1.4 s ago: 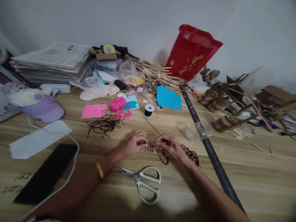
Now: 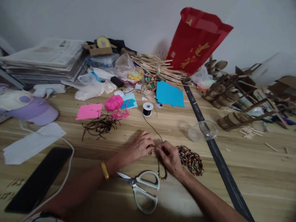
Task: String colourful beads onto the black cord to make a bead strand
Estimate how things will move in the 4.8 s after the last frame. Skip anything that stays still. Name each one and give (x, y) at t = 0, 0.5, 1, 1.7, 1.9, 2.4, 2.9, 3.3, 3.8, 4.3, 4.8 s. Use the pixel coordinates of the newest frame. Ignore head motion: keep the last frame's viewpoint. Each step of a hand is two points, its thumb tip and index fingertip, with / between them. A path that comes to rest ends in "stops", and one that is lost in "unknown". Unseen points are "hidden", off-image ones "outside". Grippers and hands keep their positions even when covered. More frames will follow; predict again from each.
left hand: (154, 148)/(154, 149) (155, 150)/(152, 148) (155, 147)/(153, 148) (146, 146)/(146, 144) (146, 148)/(146, 145) (147, 150)/(146, 147) stops
right hand: (158, 148)/(158, 150) (159, 147)/(159, 150) (159, 146)/(157, 149) (152, 148)/(150, 149) (151, 150)/(149, 151) (151, 150)/(149, 153) (150, 149)/(148, 153) (150, 150)/(148, 153) (150, 150)/(148, 153) (150, 150)/(148, 153) (148, 152)/(149, 152)

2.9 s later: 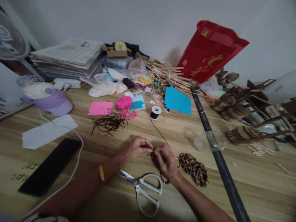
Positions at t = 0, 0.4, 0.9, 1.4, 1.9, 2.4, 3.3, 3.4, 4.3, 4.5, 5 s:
left hand: (153, 153)/(152, 149) (153, 153)/(153, 150) (153, 152)/(152, 150) (154, 153)/(153, 150) (153, 154)/(152, 150) (154, 155)/(152, 153) (153, 152)/(152, 152) (153, 152)/(152, 152) (148, 151)/(148, 154) (147, 151)/(148, 154) (151, 151)/(150, 148)

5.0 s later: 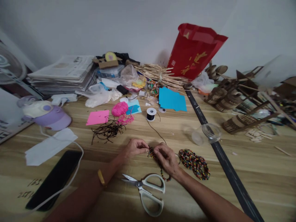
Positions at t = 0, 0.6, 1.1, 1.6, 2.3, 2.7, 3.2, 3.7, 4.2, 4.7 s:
small bead: (149, 149) (151, 151) (151, 151) (151, 151) (151, 152) (151, 152) (151, 152) (150, 153) (151, 155) hidden
right hand: (155, 151)/(154, 154) (154, 153)/(153, 157) (154, 154)/(154, 157) (154, 154)/(154, 157) (154, 154)/(154, 157) (154, 154)/(153, 157) (154, 154)/(153, 157) (153, 155)/(152, 156) (152, 157)/(153, 156) (157, 155)/(157, 160)

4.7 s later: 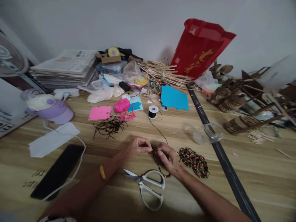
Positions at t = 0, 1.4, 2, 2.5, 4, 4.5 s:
left hand: (153, 151)/(150, 151) (146, 144)/(148, 144) (145, 145)/(148, 145) (147, 147)/(157, 141) (146, 143)/(147, 144) (147, 146)/(148, 147)
right hand: (158, 152)/(158, 157) (158, 147)/(157, 150) (157, 147)/(156, 150) (160, 144)/(161, 146) stops

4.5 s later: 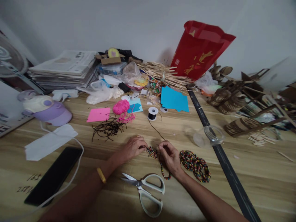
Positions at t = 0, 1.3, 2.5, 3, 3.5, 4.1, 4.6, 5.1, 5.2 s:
black cord strung with colourful beads: (163, 173) (163, 174) (163, 175) (163, 175) (164, 177) stops
left hand: (146, 149)/(148, 150) (151, 153)/(149, 149) (149, 147)/(151, 148) (148, 147)/(150, 148) (154, 154)/(152, 149) (127, 175)/(132, 175) (67, 173)/(48, 167) unknown
right hand: (160, 147)/(159, 149) (156, 152)/(155, 155) (158, 149)/(158, 152) (159, 148)/(157, 150) (154, 156)/(150, 153) (154, 157)/(152, 156) stops

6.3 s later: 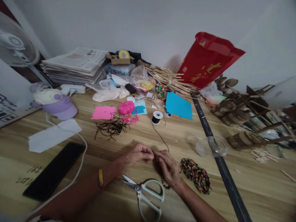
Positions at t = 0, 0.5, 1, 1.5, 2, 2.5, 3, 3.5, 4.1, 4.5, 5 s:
right hand: (160, 160)/(154, 155) (158, 159)/(157, 160) (158, 157)/(155, 157) (158, 158)/(157, 161) (158, 159)/(157, 162) (158, 159)/(157, 161) stops

